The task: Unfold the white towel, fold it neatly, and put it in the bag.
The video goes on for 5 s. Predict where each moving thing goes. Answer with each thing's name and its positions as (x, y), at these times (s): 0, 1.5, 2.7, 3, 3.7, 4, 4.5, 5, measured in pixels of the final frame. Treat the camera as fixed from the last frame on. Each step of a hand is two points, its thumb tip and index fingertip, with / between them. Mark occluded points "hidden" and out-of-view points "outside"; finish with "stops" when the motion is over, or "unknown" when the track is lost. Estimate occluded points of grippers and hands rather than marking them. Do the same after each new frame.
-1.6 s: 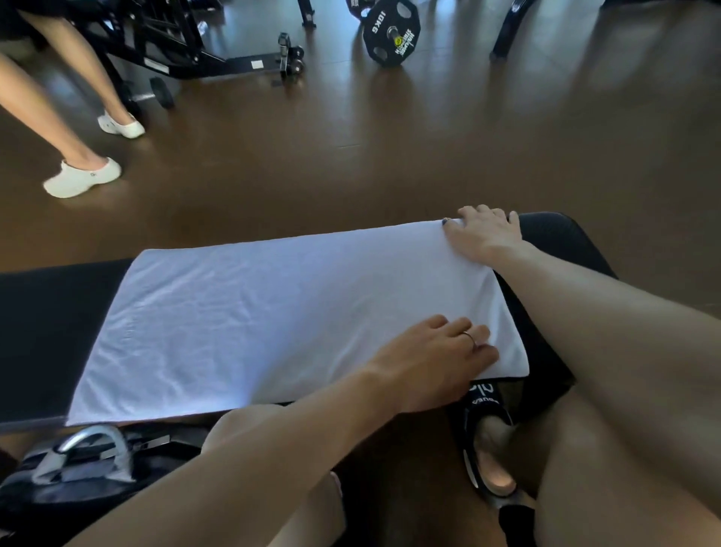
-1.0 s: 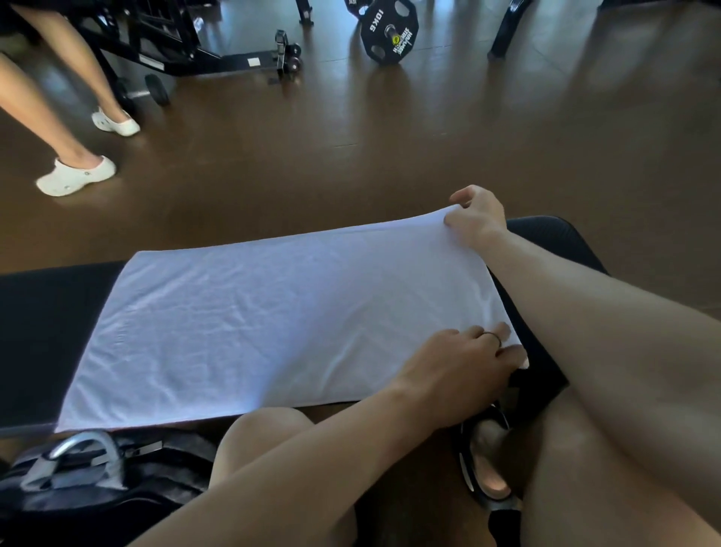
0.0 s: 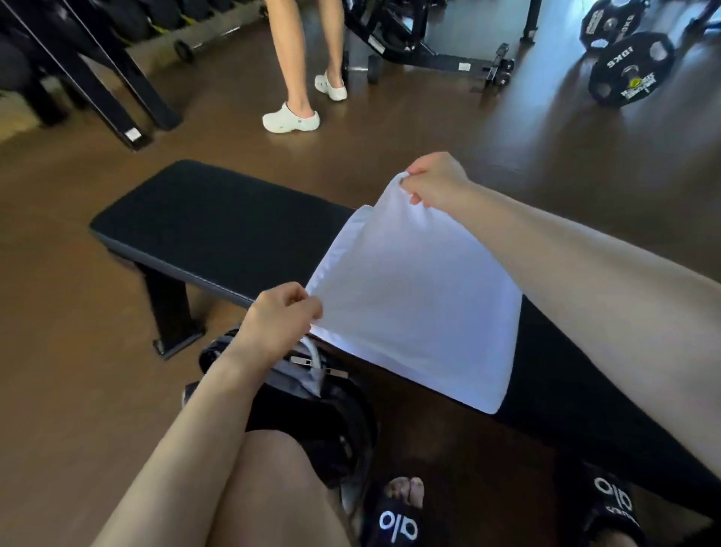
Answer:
white towel: (422, 295) (453, 251) (570, 221) (565, 218) (568, 284) (548, 327) (554, 346) (550, 346)
left hand: (319, 308)/(308, 320) (327, 218)/(329, 216) (456, 99)/(462, 91) (454, 88)/(474, 79) (446, 271)/(461, 274) (421, 338)/(434, 345) (442, 365)/(451, 362) (510, 295)/(500, 257)
right hand: (410, 188)/(403, 189) (602, 161)/(607, 151) outside outside outside (693, 436)/(682, 442) (697, 487)/(689, 474) (602, 329)/(629, 304)

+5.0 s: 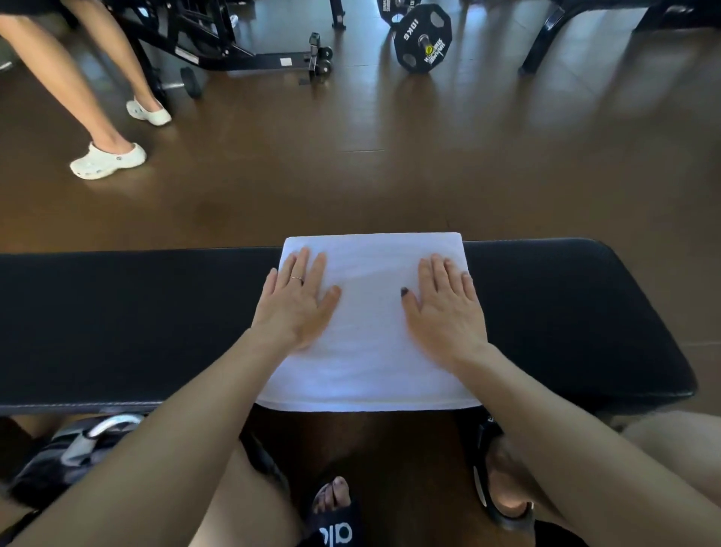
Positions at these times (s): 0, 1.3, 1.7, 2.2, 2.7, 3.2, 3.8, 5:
left hand: (332, 287)/(318, 253) (283, 409)/(300, 380) (255, 410)/(288, 401) (277, 399)/(299, 391) (236, 399)/(250, 407) (331, 399)/(307, 375) (336, 268)/(323, 238) (470, 401)/(485, 386)
right hand: (410, 289)/(429, 258) (447, 381)/(469, 348) (476, 398)/(495, 397) (490, 373)/(505, 370) (499, 376)/(506, 376) (458, 355)/(470, 333) (388, 266)/(389, 239) (453, 226)/(452, 221)

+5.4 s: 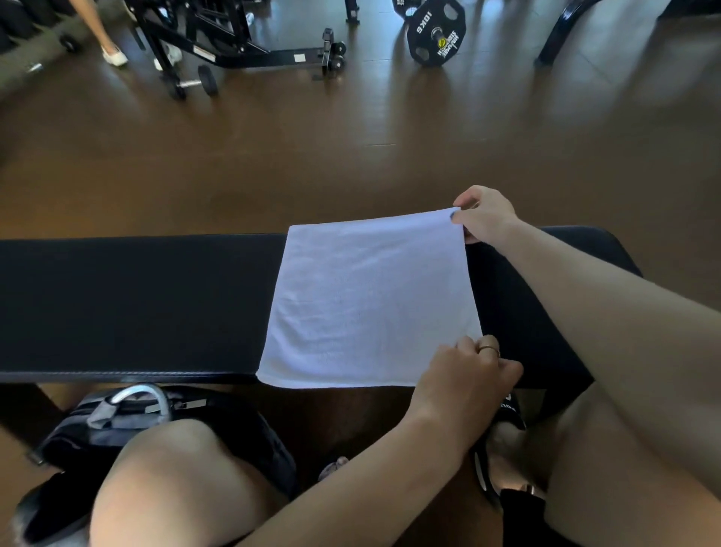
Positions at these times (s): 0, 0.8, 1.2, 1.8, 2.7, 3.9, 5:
white towel: (370, 300) (324, 295) (316, 305) (308, 309) (309, 311) (302, 301) (302, 301)
left hand: (484, 379)/(504, 358) (344, 335)/(326, 356) (277, 370)/(279, 369) (245, 367)/(251, 362) (247, 373)/(245, 373) (257, 306)/(249, 295) (290, 295)/(286, 257)
right hand: (459, 217)/(456, 208) (387, 182)/(381, 162) (313, 216)/(298, 206) (302, 221)/(290, 235) (300, 219)/(307, 225) (308, 379)/(302, 324) (317, 305)/(315, 277)

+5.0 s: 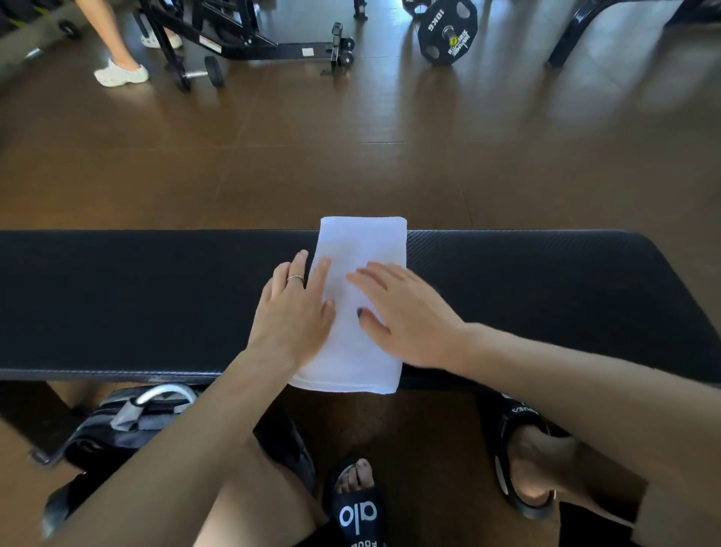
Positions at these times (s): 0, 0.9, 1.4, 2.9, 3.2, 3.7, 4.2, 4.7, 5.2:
white towel: (353, 305) (357, 301) (359, 290) (359, 282) (358, 282) (360, 289) (360, 286) (357, 288) (354, 307)
left hand: (327, 295)/(322, 255) (321, 370)/(327, 353) (317, 317)/(323, 325) (338, 342)/(327, 317) (324, 317)/(326, 307) (325, 300)/(323, 310) (320, 322)/(334, 301) (338, 339)/(334, 308) (308, 297)/(312, 296)
right hand: (361, 306)/(355, 277) (392, 373)/(376, 348) (389, 318)/(414, 344) (396, 329)/(397, 304) (404, 304)/(408, 301) (397, 263)/(416, 280) (392, 261)/(409, 258) (411, 314)/(389, 285) (394, 280)/(390, 283)

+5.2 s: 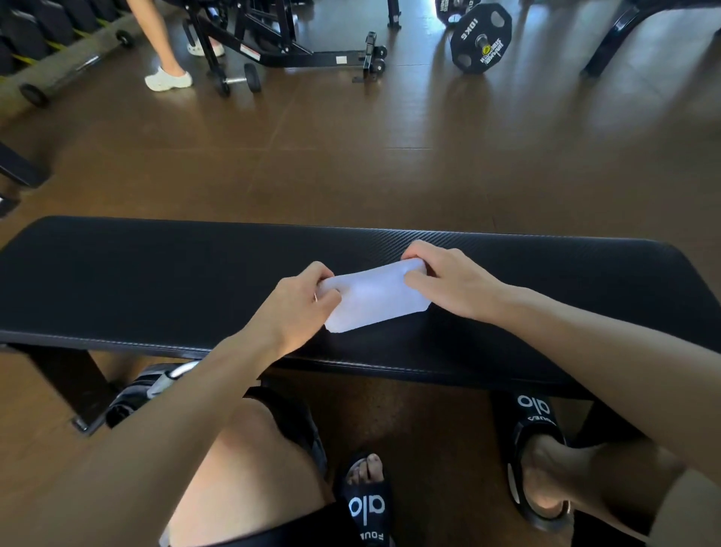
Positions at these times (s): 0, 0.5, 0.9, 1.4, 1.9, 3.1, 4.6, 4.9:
white towel: (374, 295) (370, 290) (372, 303) (367, 323) (219, 374) hidden hidden hidden
gray and black backpack: (146, 389) (146, 389) (146, 389) (146, 389) (146, 389) (161, 500) outside outside
left hand: (332, 287)/(335, 286) (339, 270)/(334, 282) (349, 284)/(333, 287) (358, 314)/(340, 301) (188, 361)/(188, 339) (152, 437)/(133, 401) (260, 460)/(259, 439) (268, 451)/(263, 428)
right hand: (413, 275)/(410, 278) (412, 267)/(404, 265) (413, 286)/(410, 283) (410, 305)/(405, 298) (224, 347)/(222, 309) (174, 448)/(181, 438) (275, 454)/(268, 470) (267, 448)/(265, 463)

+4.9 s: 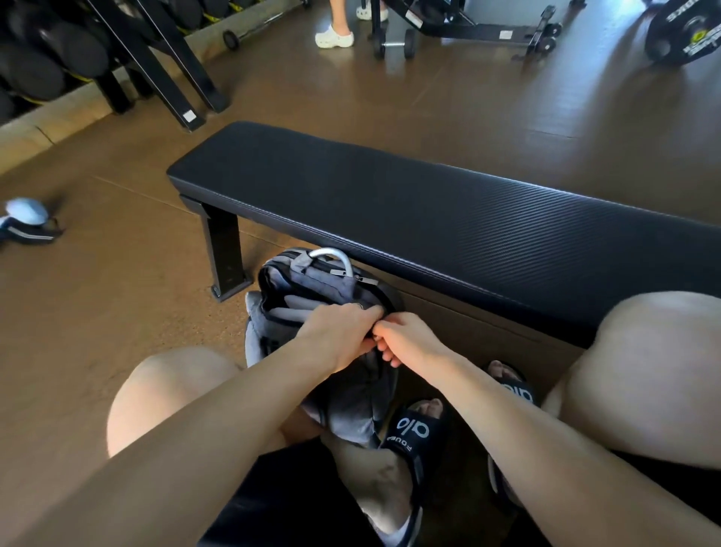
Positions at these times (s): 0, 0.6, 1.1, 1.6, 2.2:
gray and black backpack: (327, 361) (324, 366) (317, 349) (306, 343) (310, 341)
left hand: (377, 332)/(376, 314) (371, 320)/(370, 319) (319, 286)/(317, 292) (302, 279)/(303, 288) (267, 256)/(269, 262)
right hand: (377, 329)/(372, 339) (365, 339)/(373, 329) (368, 332)/(369, 326) (329, 302)/(327, 292) (291, 281)/(301, 279)

